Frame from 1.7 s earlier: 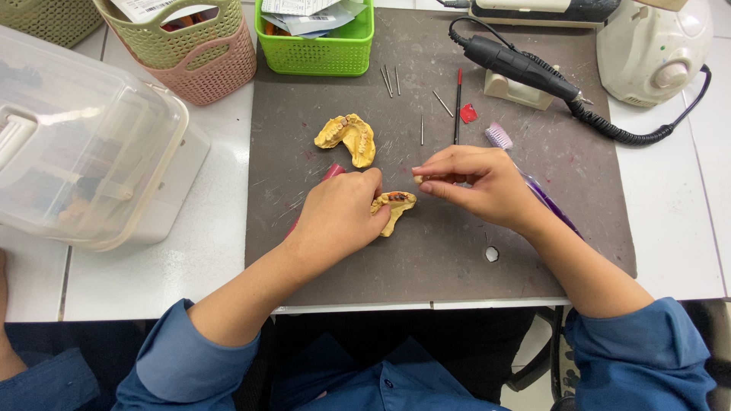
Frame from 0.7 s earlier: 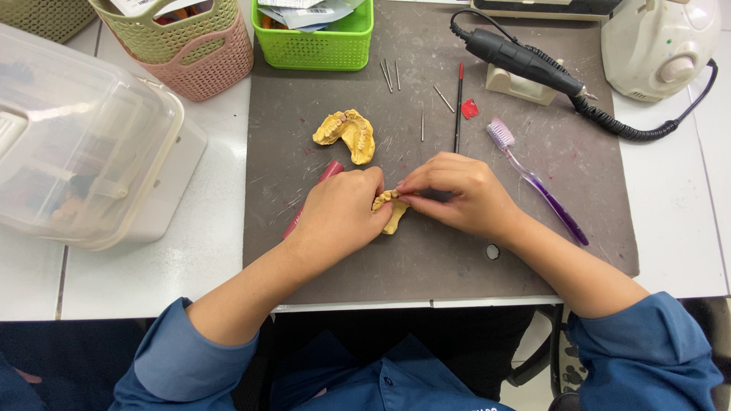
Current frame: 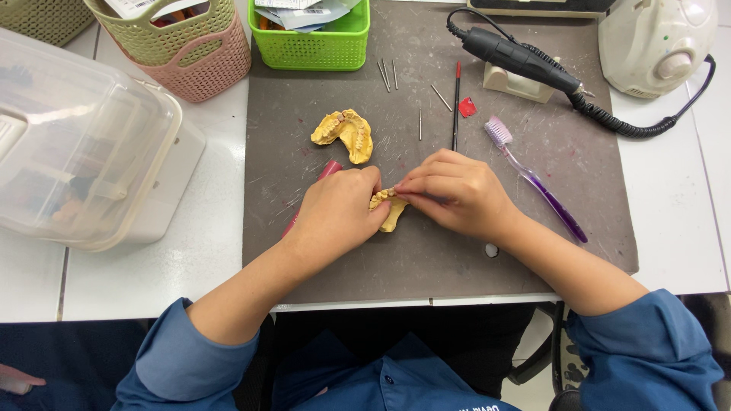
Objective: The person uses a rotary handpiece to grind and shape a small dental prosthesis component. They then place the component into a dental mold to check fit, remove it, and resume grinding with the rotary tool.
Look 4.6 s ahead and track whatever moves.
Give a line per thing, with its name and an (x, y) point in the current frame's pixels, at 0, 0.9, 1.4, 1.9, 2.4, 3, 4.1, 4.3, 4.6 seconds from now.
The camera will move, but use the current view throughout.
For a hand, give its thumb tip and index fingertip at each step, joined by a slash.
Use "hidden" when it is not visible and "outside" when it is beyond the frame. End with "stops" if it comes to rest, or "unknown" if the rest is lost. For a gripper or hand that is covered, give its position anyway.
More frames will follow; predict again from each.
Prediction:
yellow plaster dental mold: (391, 208) (413, 171) (418, 182) (425, 195) (430, 198) (430, 194) (423, 192) (415, 191) (407, 196)
small tooth-colored dental prosthesis: (392, 192) (418, 175) (430, 194) (421, 200) (425, 203) (422, 201) (419, 198) (422, 190) (416, 180)
left hand: (388, 204)/(372, 197) (403, 189)/(396, 171) (422, 206)/(421, 159) (412, 203)/(425, 172) (421, 202)/(431, 174) (421, 203)/(429, 170) (412, 204)/(420, 168) (415, 202)/(420, 165) (406, 197)/(413, 160)
right hand: (405, 199)/(401, 187) (422, 184)/(418, 154) (427, 195)/(439, 166) (422, 201)/(432, 179) (427, 201)/(439, 181) (427, 195)/(439, 175) (421, 207)/(434, 175) (426, 198)/(434, 172) (426, 190)/(427, 170)

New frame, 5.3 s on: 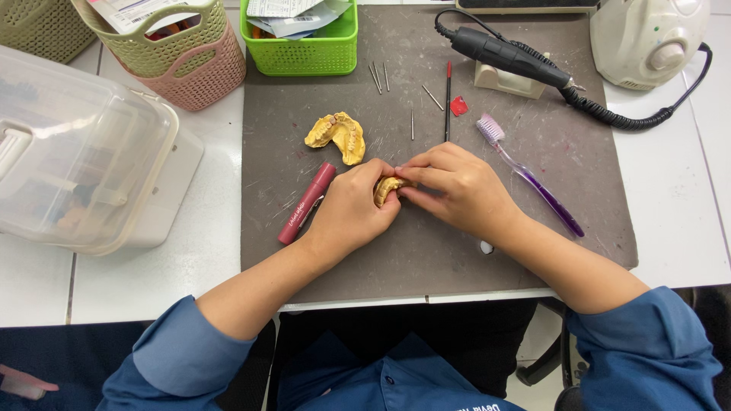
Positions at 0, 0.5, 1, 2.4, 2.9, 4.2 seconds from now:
yellow plaster dental mold: (391, 190) (388, 188) (391, 187) (394, 170) (387, 164) (384, 166)
small tooth-colored dental prosthesis: (401, 180) (399, 181) (403, 180) (421, 173) (424, 170) (391, 156)
left hand: (396, 192)/(392, 176) (396, 191)/(391, 177) (398, 191)/(391, 177) (405, 184)/(401, 137) (412, 192)/(417, 158) (394, 172)/(380, 148)
right hand: (407, 194)/(401, 173) (406, 192)/(406, 176) (411, 193)/(411, 178) (423, 183)/(423, 163) (435, 175)/(438, 140) (404, 166)/(402, 152)

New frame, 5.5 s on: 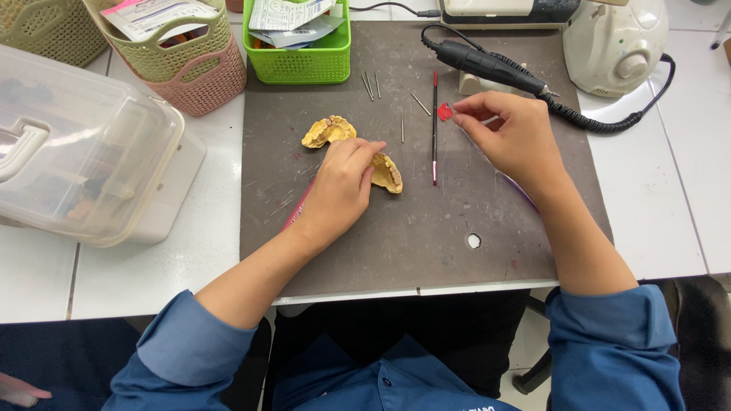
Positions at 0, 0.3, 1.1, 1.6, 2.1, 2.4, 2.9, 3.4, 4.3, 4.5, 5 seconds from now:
red and blue articulating paper: (444, 112) (444, 112) (417, 158) (413, 172) (409, 191) (406, 188) (406, 194) stops
left hand: (371, 168)/(381, 148) (377, 172)/(403, 147) (396, 204)/(388, 186) (393, 204)/(385, 192) (393, 204)/(387, 196) (394, 205)/(386, 198) (395, 203)/(388, 194) (394, 205)/(390, 193) (392, 202)/(382, 201) stops
right hand: (459, 116)/(458, 105) (452, 105)/(453, 99) (430, 160)/(430, 153) (427, 180)/(417, 170) (415, 187)/(410, 178) (413, 185)/(407, 173) (410, 187)/(403, 177) (405, 190)/(402, 183) (409, 201)/(412, 187) (406, 209)/(414, 206) (409, 210)/(417, 219)

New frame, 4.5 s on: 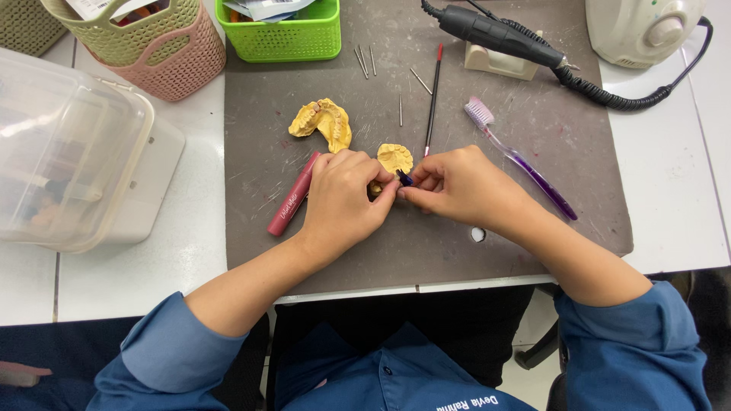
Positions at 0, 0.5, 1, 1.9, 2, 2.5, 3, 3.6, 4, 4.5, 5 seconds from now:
small tooth-colored dental prosthesis: hidden hidden (383, 180) (392, 185) (393, 186) (397, 189) hidden hidden hidden hidden hidden
red and blue articulating paper: (404, 178) (403, 181) (421, 168) (406, 179) (408, 181) (413, 177) (412, 182) (414, 184) (412, 191) (407, 181) (410, 182)
left hand: (394, 185)/(382, 186) (395, 189)/(382, 188) (391, 188)/(381, 182) (387, 195)/(376, 192) (387, 194)/(376, 193) (393, 196)/(381, 189) (401, 199)/(389, 194) stops
right hand: (407, 193)/(416, 190) (410, 195)/(418, 204) (423, 183)/(436, 191) (406, 194)/(400, 177) (410, 194)/(403, 180) (413, 191)/(426, 187) (413, 200)/(425, 209) (414, 203)/(429, 215) (420, 208)/(425, 196) (415, 195)/(417, 189) (422, 196)/(421, 188)

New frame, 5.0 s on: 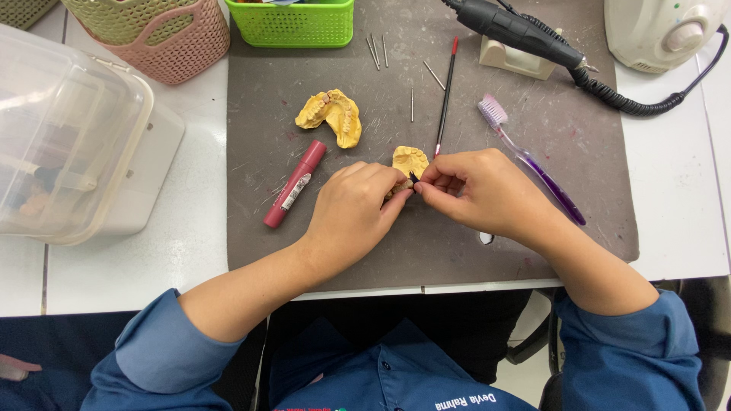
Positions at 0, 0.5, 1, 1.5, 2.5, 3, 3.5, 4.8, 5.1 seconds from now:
small tooth-colored dental prosthesis: hidden (405, 184) hidden hidden hidden hidden hidden (392, 172) (390, 171)
red and blue articulating paper: (413, 178) (415, 175) (414, 178) (414, 179) (411, 185) (411, 182) (416, 185) (449, 140) (415, 135)
left hand: (408, 196)/(399, 186) (401, 194)/(397, 186) (407, 197)/(403, 187) (407, 196)/(404, 186) (399, 196)/(397, 188) (400, 195)/(395, 188) (405, 192)/(398, 187) (394, 180)/(390, 175) (392, 180)/(387, 175)
right hand: (425, 193)/(424, 185) (425, 190)/(423, 182) (424, 191)/(424, 185) (421, 194)/(423, 187) (413, 205)/(425, 202) (414, 196)/(432, 199) (420, 197)/(437, 201) (437, 157)/(461, 156) (442, 150)/(464, 151)

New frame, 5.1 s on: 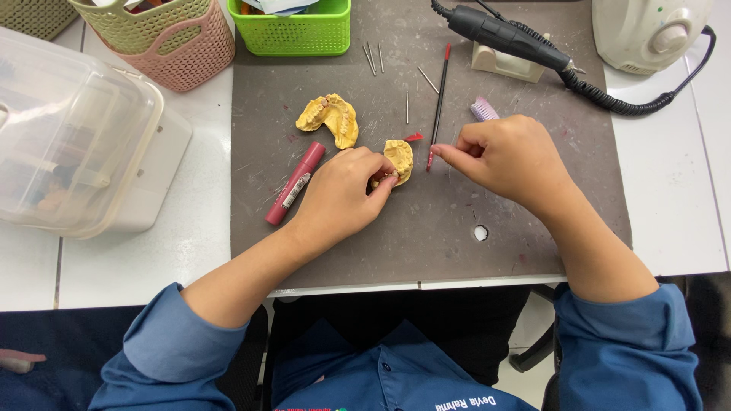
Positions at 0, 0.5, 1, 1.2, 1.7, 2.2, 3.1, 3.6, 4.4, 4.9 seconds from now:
yellow plaster dental mold: (396, 162) (395, 162) (397, 164) (399, 166) (393, 164) (396, 164) (402, 166) (397, 150) (400, 143) (400, 143)
small tooth-colored dental prosthesis: (389, 175) (392, 173) (392, 172) (392, 171) (392, 170) (390, 174) (397, 179) (420, 150) (411, 177) (402, 165)
left hand: (392, 183)/(386, 179) (395, 184)/(386, 175) (389, 178)/(385, 172) (389, 186)/(384, 174) (381, 188)/(379, 165) (384, 186)/(380, 168) (392, 192)/(385, 175) (388, 175)/(384, 146) (406, 181)/(419, 153) (403, 182)/(418, 139)
right hand: (440, 154)/(462, 155) (410, 180)/(394, 163) (405, 186)/(402, 167) (405, 189)/(401, 169) (409, 193)/(402, 165) (399, 184)/(405, 171) (412, 192)/(409, 178) (425, 167)/(422, 149) (419, 186)/(418, 168) (408, 174)/(413, 153)

